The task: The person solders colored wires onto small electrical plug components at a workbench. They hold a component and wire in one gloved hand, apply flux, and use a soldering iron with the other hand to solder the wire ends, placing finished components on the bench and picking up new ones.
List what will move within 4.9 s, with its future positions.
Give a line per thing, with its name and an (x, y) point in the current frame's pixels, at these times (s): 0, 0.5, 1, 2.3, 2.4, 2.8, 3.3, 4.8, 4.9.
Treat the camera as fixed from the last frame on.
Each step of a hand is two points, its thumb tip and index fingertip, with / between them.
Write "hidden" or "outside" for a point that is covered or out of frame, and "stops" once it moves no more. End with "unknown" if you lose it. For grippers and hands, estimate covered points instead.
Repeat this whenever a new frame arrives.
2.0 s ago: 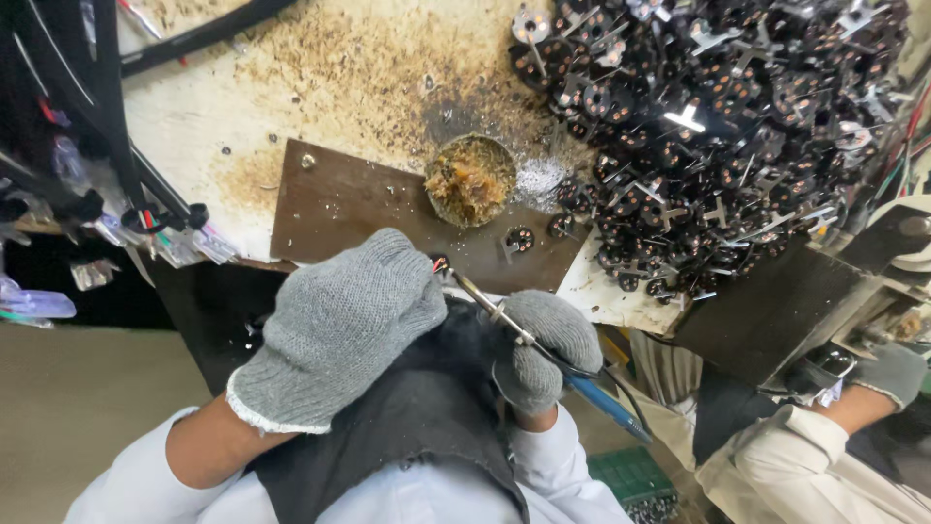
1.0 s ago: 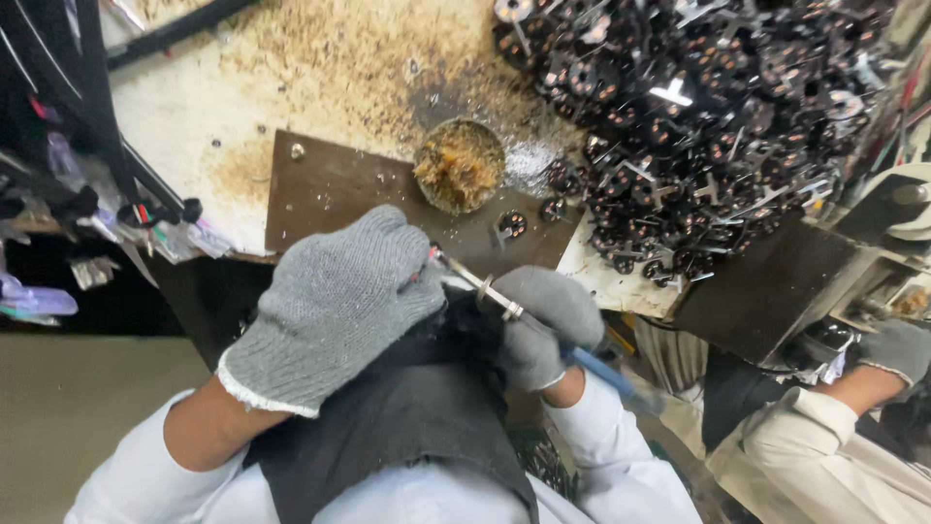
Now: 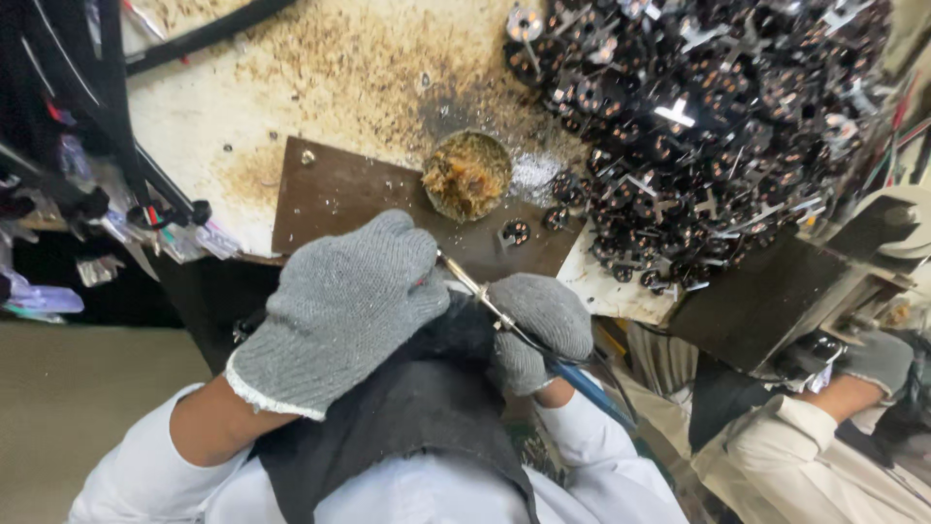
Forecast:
soldering iron with blue handle: (535, 346) (538, 344) (565, 320) (554, 270) (468, 307) (507, 284) (546, 285) (516, 303) (520, 295)
black cable with red and green wires: (425, 274) (422, 278) (420, 274) (331, 247) (332, 247) (361, 255) (395, 255) hidden outside
round black plug component: (438, 255) (440, 260) (438, 259) (358, 221) (358, 221) (381, 228) (409, 230) hidden outside
round black plug component: (515, 231) (515, 231) (515, 231) hidden hidden (476, 251) (449, 263) stops
left hand: (442, 295)/(417, 278) (443, 300)/(419, 281) (437, 297)/(416, 277) (354, 260)/(322, 257) (356, 260)/(325, 254) (378, 264)/(348, 264) (417, 264)/(385, 262) unknown
right hand: (487, 314)/(483, 291) (483, 343)/(487, 309) (515, 311)/(502, 306) (509, 255)/(544, 240) (443, 267)/(448, 242) (493, 257)/(515, 239) (502, 257)/(539, 245) (497, 268)/(511, 256) (503, 263)/(522, 251)

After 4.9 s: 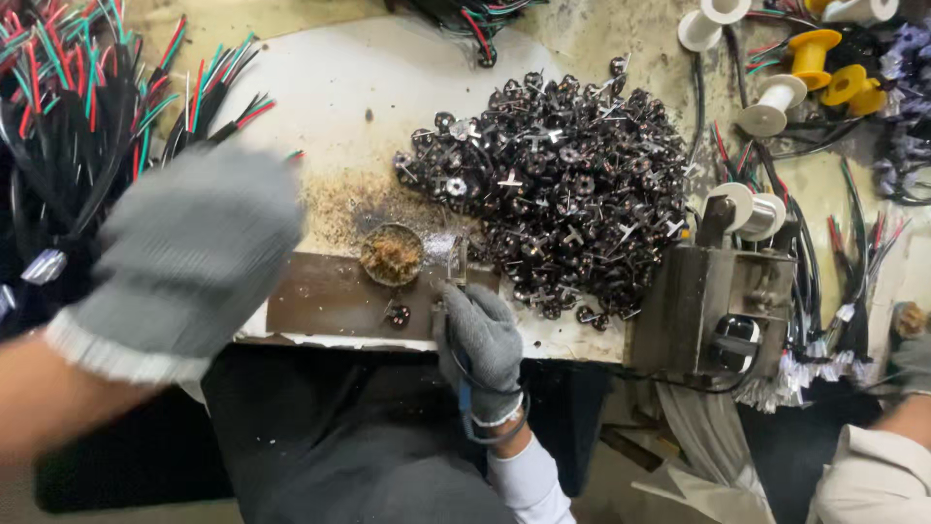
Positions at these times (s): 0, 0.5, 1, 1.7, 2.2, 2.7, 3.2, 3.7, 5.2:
soldering iron with blue handle: (460, 332) (497, 364) (608, 347) (498, 366) (497, 364) (490, 356) (507, 367) (469, 366) (522, 365)
black cable with red and green wires: hidden hidden (416, 388) (424, 379) (424, 394) (418, 386) (382, 331) (388, 337) (398, 335)
left hand: (280, 173)/(264, 173) (103, 198)/(80, 185) (409, 404)/(409, 387) (417, 396)/(414, 390) (419, 392)/(413, 378) (412, 382)/(413, 375) (377, 319)/(373, 319) (381, 336)/(376, 328) (394, 342)/(382, 338)
right hand: (443, 312)/(447, 293) (485, 329)/(495, 308) (510, 385)/(509, 357) (449, 376)/(489, 324) (445, 378)/(487, 323) (435, 373)/(474, 314) (464, 356)/(512, 324) (457, 353)/(467, 334) (475, 370)/(475, 363)

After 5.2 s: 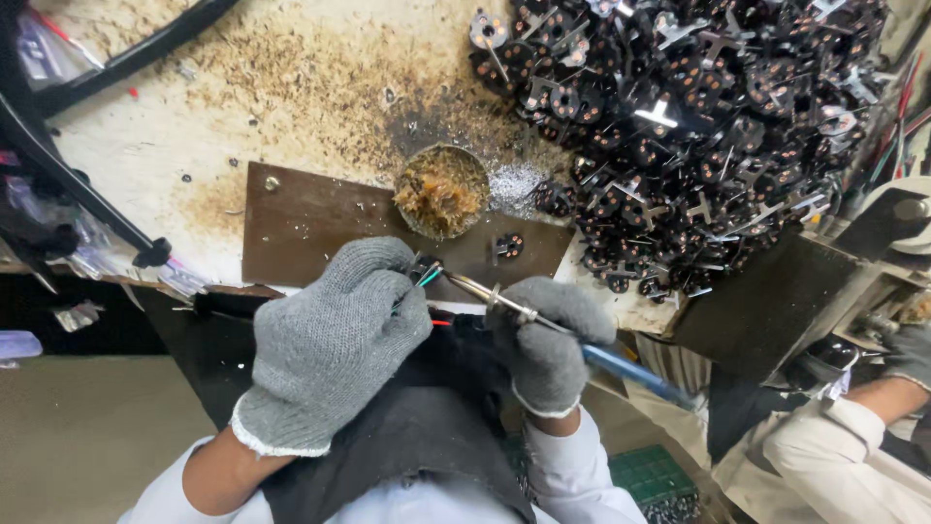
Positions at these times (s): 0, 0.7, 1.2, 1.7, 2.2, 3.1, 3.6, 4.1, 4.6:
soldering iron with blue handle: (567, 338) (510, 383) (510, 372) (536, 346) (671, 397) (547, 328) (540, 366) (541, 355) (555, 339)
black cable with red and green wires: (423, 291) (422, 293) (422, 290) (427, 284) (425, 284) (429, 284) (432, 333) (438, 343) (405, 274)
round black plug component: (428, 268) (427, 270) (427, 266) (429, 262) (434, 263) (437, 266) (447, 289) (448, 307) hidden
left hand: (417, 299)/(402, 295) (424, 292)/(410, 288) (421, 297)/(407, 290) (425, 294)/(406, 291) (427, 296)/(410, 292) (425, 296)/(405, 300) (429, 362)/(426, 338) (441, 366)/(435, 352) (421, 267)/(400, 267)
right hand: (509, 336)/(504, 318) (479, 347)/(485, 326) (482, 349)/(486, 320) (499, 319)/(492, 301) (598, 345)/(604, 319) (526, 349)/(512, 285) (490, 333)/(498, 332) (481, 334)/(534, 320) (487, 311)/(527, 290)

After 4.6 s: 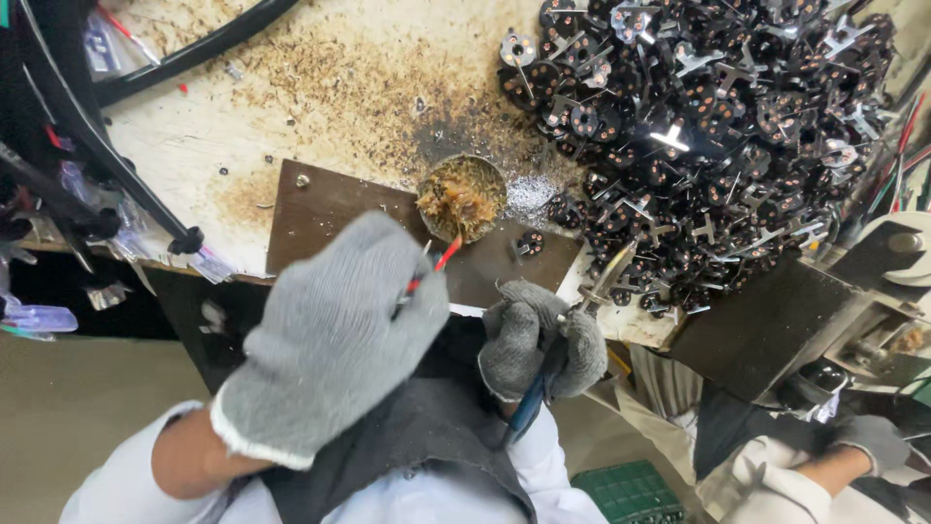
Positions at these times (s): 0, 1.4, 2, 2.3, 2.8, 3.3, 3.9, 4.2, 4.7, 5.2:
soldering iron with blue handle: (559, 346) (471, 332) (464, 328) (476, 329) (480, 330) (542, 365) (500, 392) (501, 391) (511, 377) (519, 381)
black cable with red and green wires: (422, 277) (405, 267) (398, 276) (414, 287) (417, 287) (414, 281) (416, 295) stops
left hand: (437, 271)/(417, 270) (404, 269)/(394, 263) (402, 282)/(392, 275) (408, 306)/(397, 288) (413, 310)/(398, 290) (412, 305)/(399, 286) (415, 320)/(404, 300) stops
right hand: (494, 316)/(535, 298) (424, 301)/(465, 302) (413, 298)/(444, 306) (424, 296)/(461, 288) (428, 293)/(481, 296) (498, 332)/(489, 318) (472, 353)/(474, 338) (471, 351)/(472, 340) (469, 366)/(477, 341) (483, 335)/(485, 332)

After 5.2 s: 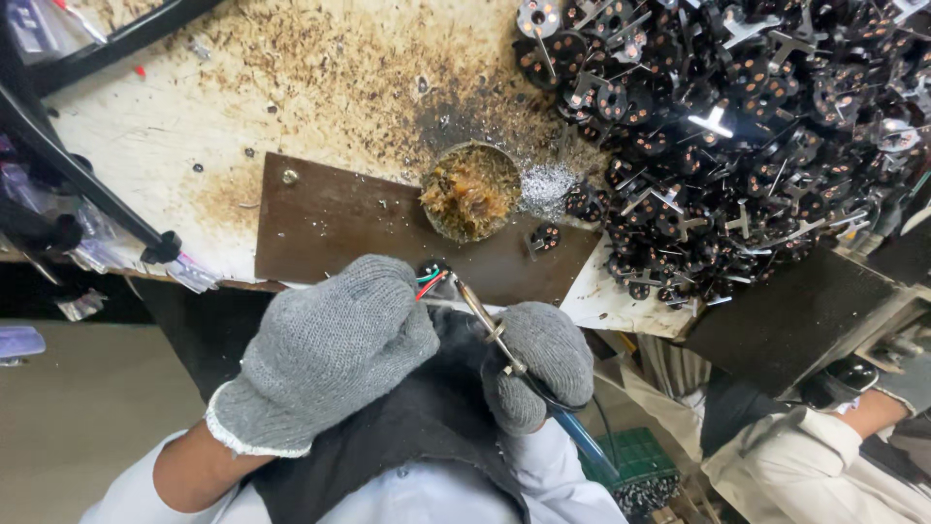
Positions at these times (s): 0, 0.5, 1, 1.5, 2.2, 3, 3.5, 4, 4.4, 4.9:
soldering iron with blue handle: (529, 378) (506, 376) (508, 377) (581, 333) (577, 353) (578, 304) (548, 305) (561, 315) (522, 308) (508, 328)
black cable with red and green wires: (420, 290) (418, 287) (420, 285) (419, 282) (424, 275) (378, 269) (377, 266) (377, 266) (376, 270) (305, 392)
round black plug component: (436, 272) (431, 269) (432, 270) (435, 264) (438, 264) (400, 240) (400, 243) (400, 241) (401, 243) (354, 338)
left hand: (422, 318)/(405, 296) (415, 309)/(406, 290) (420, 312)/(405, 287) (421, 300)/(406, 282) (425, 294)/(402, 295) (384, 276)/(369, 266) (388, 273)/(371, 265) (389, 272)/(368, 269) (387, 262)/(369, 263) (339, 344)/(317, 348)
right hand: (491, 329)/(493, 326) (467, 363)/(478, 332) (460, 372)/(473, 336) (552, 333)/(534, 311) (550, 315)/(561, 291) (550, 277)/(598, 263) (532, 261)/(555, 245) (521, 272)/(579, 258) (529, 264)/(544, 247) (480, 305)/(496, 287)

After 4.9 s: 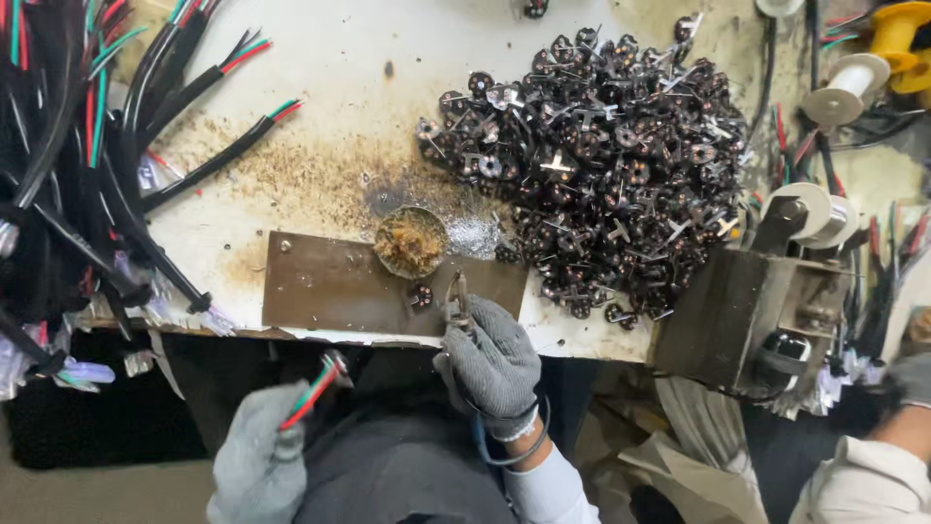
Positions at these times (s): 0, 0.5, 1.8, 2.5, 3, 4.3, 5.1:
soldering iron with blue handle: (468, 357) (468, 339) (623, 376) (518, 368) (507, 376) (450, 357) (490, 419)
black cable with red and green wires: hidden hidden (412, 377) (428, 382) (412, 387) (373, 327) (406, 360)
round black plug component: (420, 297) (420, 297) (420, 297) (420, 297) (420, 297) (408, 308) (396, 305)
right hand: (444, 343)/(451, 322) (457, 316)/(458, 302) (567, 367)/(556, 376) (449, 383)/(492, 320) (443, 389)/(486, 329) (424, 330)/(428, 314) (465, 410)/(479, 382)

